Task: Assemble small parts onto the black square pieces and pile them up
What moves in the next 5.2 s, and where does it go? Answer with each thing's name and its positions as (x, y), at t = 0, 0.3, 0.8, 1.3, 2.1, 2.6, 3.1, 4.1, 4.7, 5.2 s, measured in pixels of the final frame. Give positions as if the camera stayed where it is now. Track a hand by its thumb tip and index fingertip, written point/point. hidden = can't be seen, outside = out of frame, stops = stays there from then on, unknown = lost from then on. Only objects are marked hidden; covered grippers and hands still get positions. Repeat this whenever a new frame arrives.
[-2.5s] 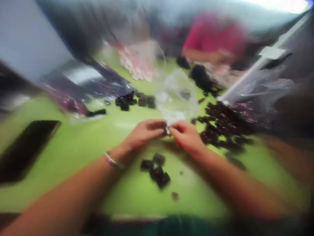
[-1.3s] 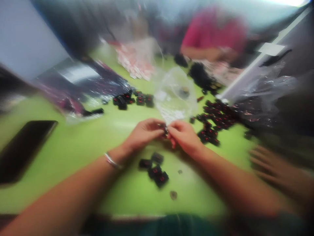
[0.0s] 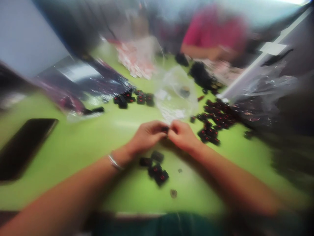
black square piece: (166, 130) (165, 127) (166, 129) (166, 130) (160, 158) (163, 161) stops
black square piece: hidden hidden hidden hidden (119, 99) (125, 106) (132, 113) (159, 123) (160, 127) (161, 127)
left hand: (167, 136)/(168, 128) (165, 132)/(166, 123) (167, 133)/(167, 125) (166, 134)/(167, 126) (125, 109)/(126, 106) (135, 114)/(137, 114) (134, 115)/(136, 113) (159, 123)/(163, 118) (162, 126)/(166, 122) (163, 126)/(167, 123)
right hand: (171, 132)/(173, 134) (167, 129)/(171, 133) (168, 131)/(171, 134) (168, 132)/(171, 134) (161, 155)/(168, 158) (166, 128)/(164, 128) (164, 132)/(160, 132) (166, 124)/(166, 127) stops

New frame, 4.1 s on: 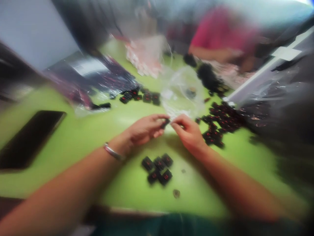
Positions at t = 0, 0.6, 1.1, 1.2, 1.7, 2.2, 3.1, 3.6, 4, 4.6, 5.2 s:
left hand: (166, 122)/(170, 118) (169, 125)/(172, 122) (170, 125)/(173, 122) (170, 125)/(173, 122) (171, 127)/(174, 123) (167, 120)/(169, 113) (167, 122)/(167, 117) (170, 125)/(171, 120) (171, 126)/(173, 121) (173, 125)/(174, 119) (172, 129)/(173, 121)
right hand: (173, 124)/(172, 127) (172, 125)/(170, 127) (172, 125)/(171, 127) (172, 126)/(171, 127) (171, 127)/(173, 124) (179, 118)/(178, 118) (174, 127)/(172, 129) (174, 121)/(173, 124) (173, 123)/(172, 126) (173, 123)/(175, 126) (174, 127)/(176, 130)

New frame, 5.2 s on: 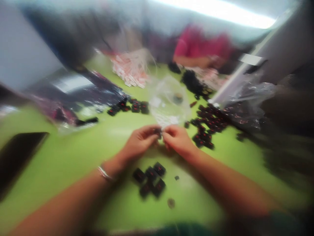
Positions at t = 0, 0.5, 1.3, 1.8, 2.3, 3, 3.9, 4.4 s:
black square piece: (159, 133) (160, 133) (160, 133) (160, 133) (161, 134) (161, 134) (155, 169) (155, 169)
black square piece: (136, 107) (136, 107) (136, 107) (136, 107) (136, 107) (136, 107) (143, 117) (148, 123)
left hand: (161, 137)/(161, 128) (161, 135)/(162, 127) (160, 135)/(162, 127) (161, 138)/(163, 129) (161, 139)/(164, 130) (160, 137)/(163, 127) (144, 116)/(147, 116) (148, 122)/(150, 117)
right hand: (162, 135)/(165, 137) (162, 133)/(163, 136) (161, 132)/(163, 136) (162, 135)/(165, 138) (164, 138)/(165, 138) (163, 134)/(165, 138) (173, 139)/(175, 144) (170, 130)/(169, 132)

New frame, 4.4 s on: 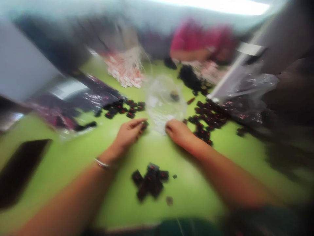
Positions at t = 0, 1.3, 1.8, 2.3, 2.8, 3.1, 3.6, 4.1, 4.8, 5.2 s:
black square piece: (144, 125) (151, 134) (155, 134) (155, 135) (156, 134) (156, 133) (156, 133) (157, 134) (150, 126) (151, 126)
left hand: (145, 124)/(147, 118) (151, 136)/(153, 135) (158, 132)/(163, 127) (158, 132)/(163, 128) (159, 132)/(163, 128) (159, 131)/(162, 128) (158, 132)/(163, 128) (158, 133)/(163, 128) (152, 125)/(154, 120) (152, 126)/(154, 120)
right hand: (168, 129)/(167, 132) (170, 127)/(169, 130) (161, 132)/(162, 134) (161, 132)/(161, 135) (162, 133)/(161, 135) (162, 132)/(162, 134) (160, 133)/(161, 135) (159, 134)/(164, 130) (169, 134)/(168, 136) (171, 130)/(169, 134)

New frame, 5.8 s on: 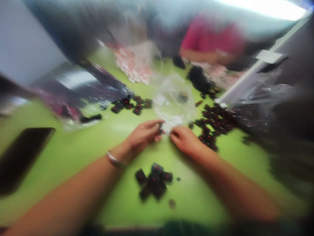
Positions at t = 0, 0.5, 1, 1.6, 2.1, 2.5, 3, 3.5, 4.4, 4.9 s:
black square piece: (161, 128) (165, 134) (165, 134) (165, 131) (166, 132) (166, 133) (166, 133) (166, 133) (167, 134) (165, 131)
left hand: (161, 127)/(165, 122) (166, 131)/(170, 127) (166, 132)/(169, 127) (165, 133)/(168, 124) (167, 135)/(167, 126) (168, 137)/(168, 128) (167, 135)/(167, 127) (167, 136)/(168, 128) (168, 137)/(169, 129) (166, 133)/(167, 125)
right hand: (171, 135)/(171, 138) (169, 131)/(169, 133) (168, 132)/(170, 134) (168, 129)/(170, 135) (168, 131)/(170, 135) (169, 134)/(171, 137) (168, 131)/(171, 135) (168, 133)/(172, 137) (169, 135)/(172, 137) (168, 130)/(170, 134)

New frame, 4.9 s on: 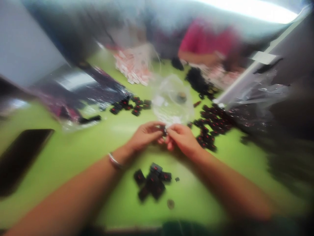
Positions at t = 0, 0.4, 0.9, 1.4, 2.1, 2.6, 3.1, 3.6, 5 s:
black square piece: (163, 131) (165, 135) (163, 143) (146, 188) stops
black square piece: (136, 111) (136, 111) (139, 116) (141, 120) (151, 126) (153, 125) (162, 132) (162, 133) (156, 125)
left hand: (164, 134)/(165, 125) (166, 138)/(167, 130) (151, 124)/(152, 117) (142, 121)/(145, 122) (151, 126)/(154, 124) (152, 128)/(158, 120) (163, 133)/(167, 126) (164, 133)/(169, 128) (158, 124)/(158, 118)
right hand: (166, 130)/(168, 134) (168, 136)/(171, 138) (162, 141)/(167, 147) (178, 132)/(176, 136) (174, 132)/(174, 136) (174, 127)/(173, 129) (167, 132)/(166, 134) (166, 133)/(165, 135) (170, 135)/(172, 137)

